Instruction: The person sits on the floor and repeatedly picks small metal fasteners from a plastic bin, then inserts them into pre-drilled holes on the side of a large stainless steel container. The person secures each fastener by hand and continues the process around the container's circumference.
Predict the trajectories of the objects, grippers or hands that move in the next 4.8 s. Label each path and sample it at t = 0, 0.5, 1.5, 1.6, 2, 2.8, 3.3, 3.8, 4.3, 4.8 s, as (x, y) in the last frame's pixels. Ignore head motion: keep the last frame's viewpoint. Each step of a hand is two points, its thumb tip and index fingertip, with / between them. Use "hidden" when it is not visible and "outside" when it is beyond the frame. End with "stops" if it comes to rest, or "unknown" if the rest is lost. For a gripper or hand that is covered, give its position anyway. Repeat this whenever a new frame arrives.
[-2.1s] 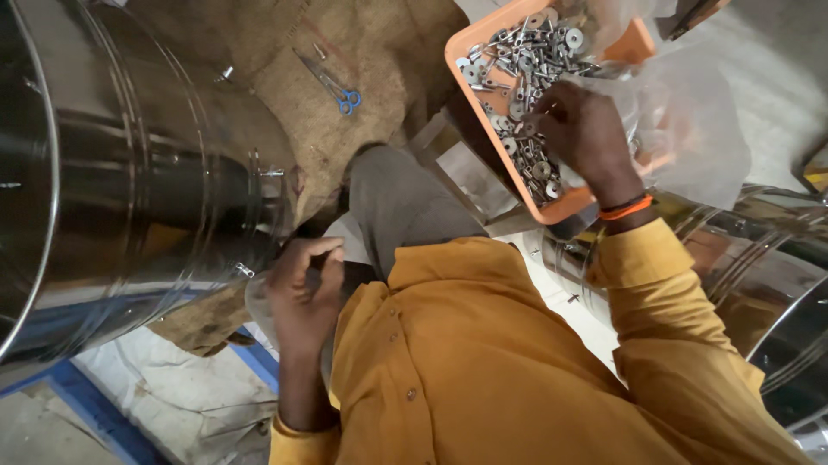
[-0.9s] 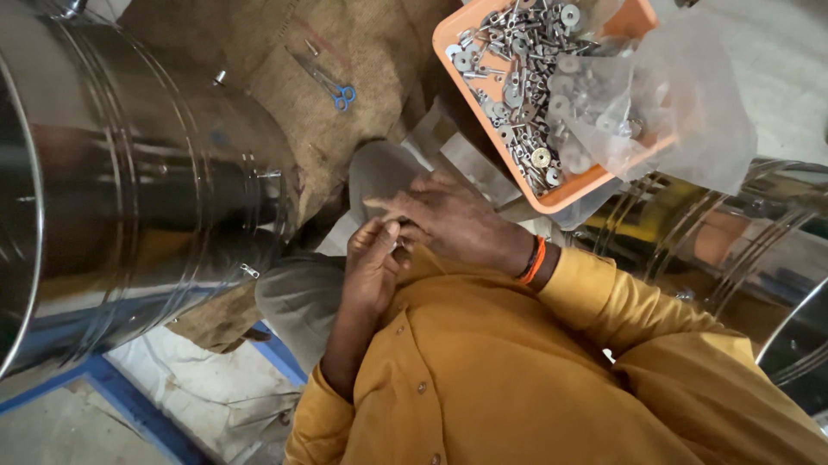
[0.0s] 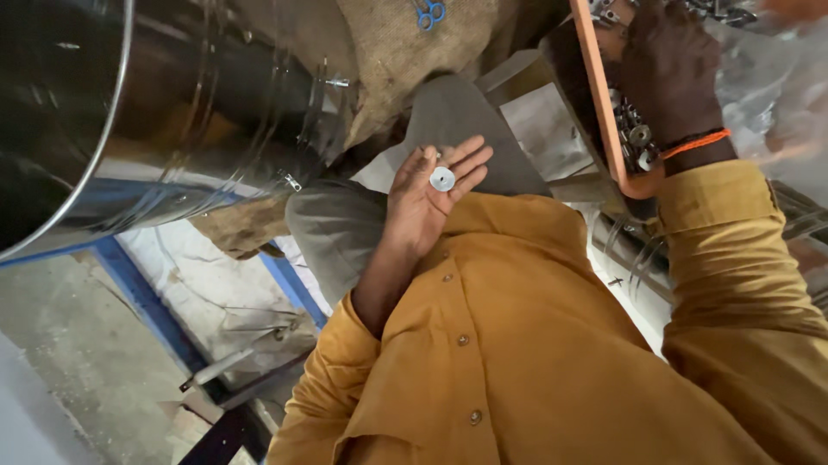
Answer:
round silver washer: (442, 178) (434, 177) (463, 169) (459, 168) (452, 171) (459, 163) (452, 150) hidden hidden hidden
small steel eye bolt: hidden hidden hidden hidden hidden (469, 161) (463, 151) (452, 133) (434, 123) (422, 72)
left hand: (424, 150)/(446, 158) (415, 152)/(433, 159) (449, 175)/(454, 170) (459, 174)/(459, 174) (446, 172)/(444, 174) (450, 175)/(455, 185) (453, 151)/(447, 157) (415, 156)/(405, 161) (395, 151)/(400, 156) (369, 180)/(398, 160)
right hand: (641, 45)/(648, 25) (627, 75)/(593, 72) (476, 170)/(495, 162) (472, 173)/(498, 165) (656, 36)/(669, 34) (481, 169)/(481, 158) (466, 154)/(466, 141) (459, 131)/(455, 130) (447, 122)/(444, 121) (434, 66)/(432, 70)

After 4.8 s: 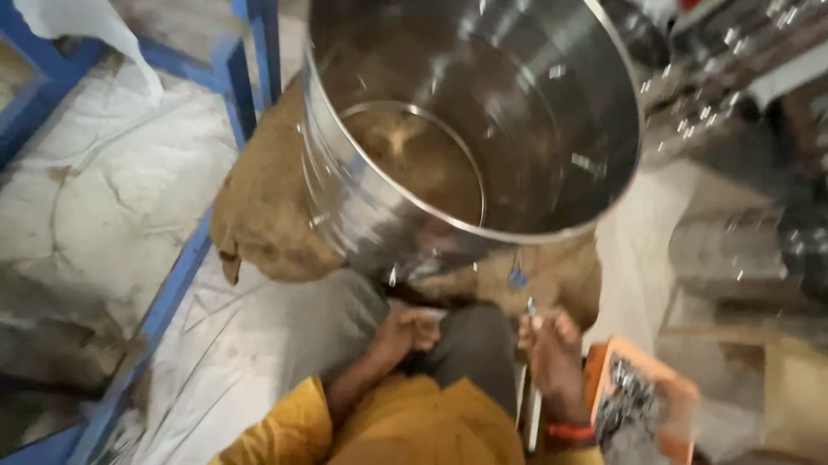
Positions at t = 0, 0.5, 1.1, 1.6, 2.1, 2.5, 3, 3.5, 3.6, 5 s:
small steel eye bolt: (530, 307) (538, 253) (539, 240) (528, 247) (524, 246) (527, 247) (530, 247) (531, 245) (529, 243) (539, 241)
left hand: (406, 305)/(434, 315) (406, 322)/(416, 328) (518, 286)/(537, 278) (516, 198)/(525, 197) (505, 225)/(516, 226) (515, 231)/(529, 227) (516, 223)/(534, 217) (518, 227)/(534, 218) (520, 227)/(535, 219) (542, 225)/(562, 215)
right hand: (540, 313)/(536, 313) (544, 265)/(548, 260) (540, 248)/(546, 248) (532, 255)/(535, 254) (527, 252)/(528, 252) (530, 251)/(532, 249) (528, 257)/(537, 245) (531, 252)/(543, 251) (533, 249)/(532, 260) (534, 250)/(547, 256)

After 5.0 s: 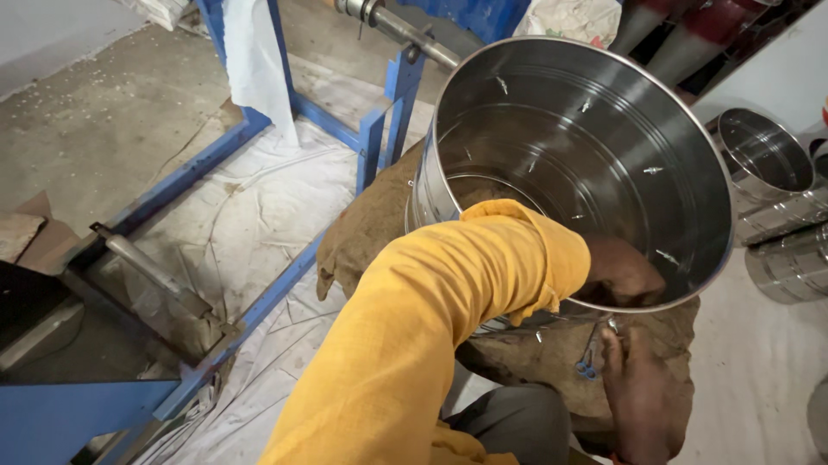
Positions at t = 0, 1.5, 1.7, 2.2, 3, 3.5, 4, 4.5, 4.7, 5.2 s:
left hand: (619, 310)/(643, 306) (629, 296)/(634, 291) (629, 293)/(634, 288) (622, 295)/(624, 290) (630, 300)/(644, 298) (622, 304)/(640, 299) (615, 307)/(635, 303) (618, 303)/(633, 302) (620, 299)/(640, 294) (626, 300)/(638, 297)
right hand: (605, 331)/(619, 343) (611, 326)/(611, 337) (609, 325)/(607, 334) (611, 326)/(607, 334) (611, 335)/(629, 345) (611, 327)/(607, 339) (619, 315)/(601, 335) (623, 316)/(604, 330) (609, 330)/(624, 341) (615, 323)/(602, 340)

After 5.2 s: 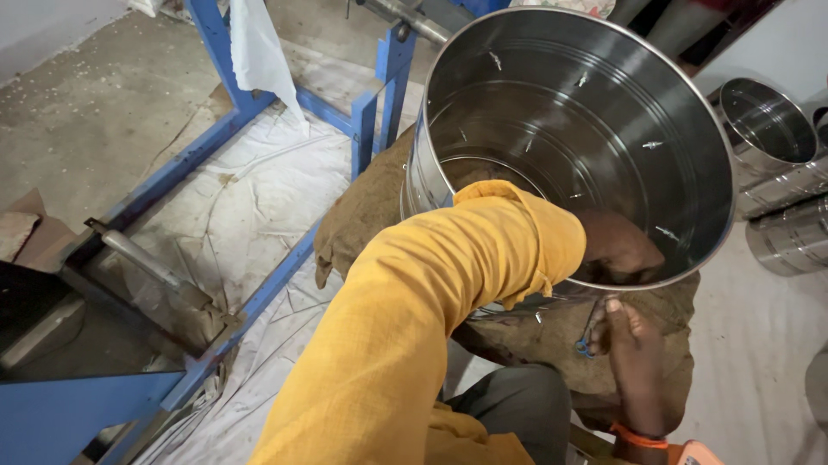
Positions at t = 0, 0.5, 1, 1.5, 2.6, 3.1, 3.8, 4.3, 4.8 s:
small steel eye bolt: (611, 300) (609, 300) (608, 294) (607, 299) (618, 308) (616, 306) (624, 307) (622, 311) (623, 315)
left hand: (625, 284)/(637, 281) (625, 283)/(639, 279) (615, 282)/(637, 276) (619, 279)/(640, 270) (621, 295)/(634, 283) (619, 293)/(634, 280) (611, 304)/(623, 282) (621, 297)/(635, 285) (620, 294)/(628, 286)
right hand: (613, 307)/(599, 324) (601, 311)/(618, 321) (611, 304)/(598, 313) (616, 304)/(601, 316) (600, 312)/(613, 321) (616, 307)/(598, 324) (610, 315)/(618, 325) (619, 310)/(605, 330) (555, 375)/(544, 383)

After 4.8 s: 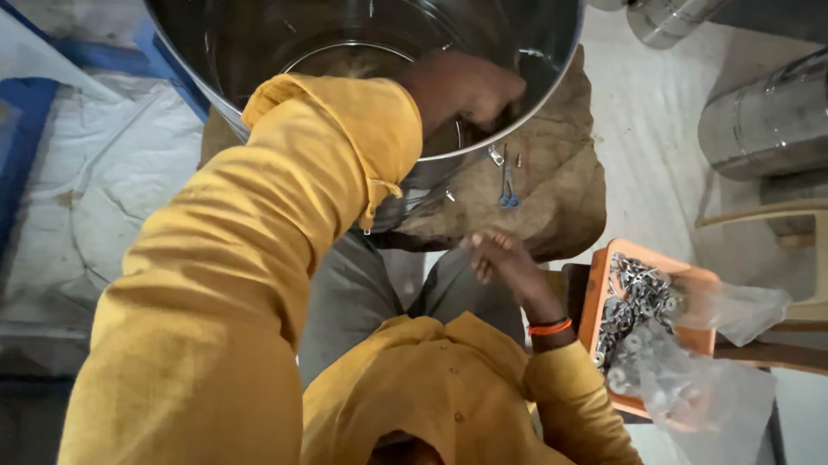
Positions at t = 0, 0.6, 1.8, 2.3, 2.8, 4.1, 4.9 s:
left hand: (502, 128)/(507, 115) (279, 148)/(255, 109) (360, 186)/(365, 163) (401, 246)/(412, 233) (406, 256)/(417, 246) (453, 279)/(462, 269) (486, 272)/(498, 299)
right hand: (479, 236)/(474, 248) (463, 292)/(466, 299) (625, 283)/(626, 281) (635, 277)/(633, 267) (628, 264)/(633, 260) (664, 285)/(666, 289) (506, 297)/(508, 292)

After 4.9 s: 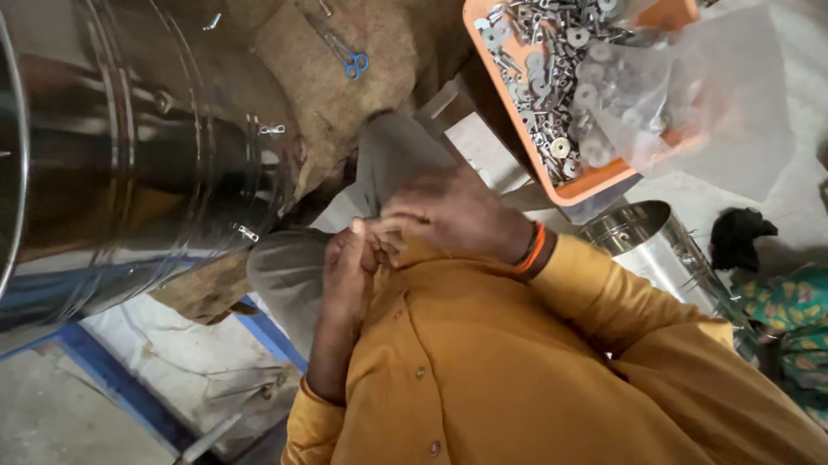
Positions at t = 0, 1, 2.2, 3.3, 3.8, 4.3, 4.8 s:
round silver washer: hidden (376, 227) (362, 225) (349, 227) (346, 230) hidden hidden
left hand: (355, 221)/(398, 225) (369, 228)/(374, 230) (351, 227)/(355, 232) (347, 235)/(353, 237) (343, 227)/(339, 249) (343, 244)/(334, 247) (361, 238)/(352, 228)
right hand: (393, 225)/(393, 217) (529, 63)/(523, 65) (380, 213)/(359, 186) (359, 228)/(359, 220) (362, 244)/(368, 230) (362, 228)/(357, 221) (380, 213)/(374, 210)

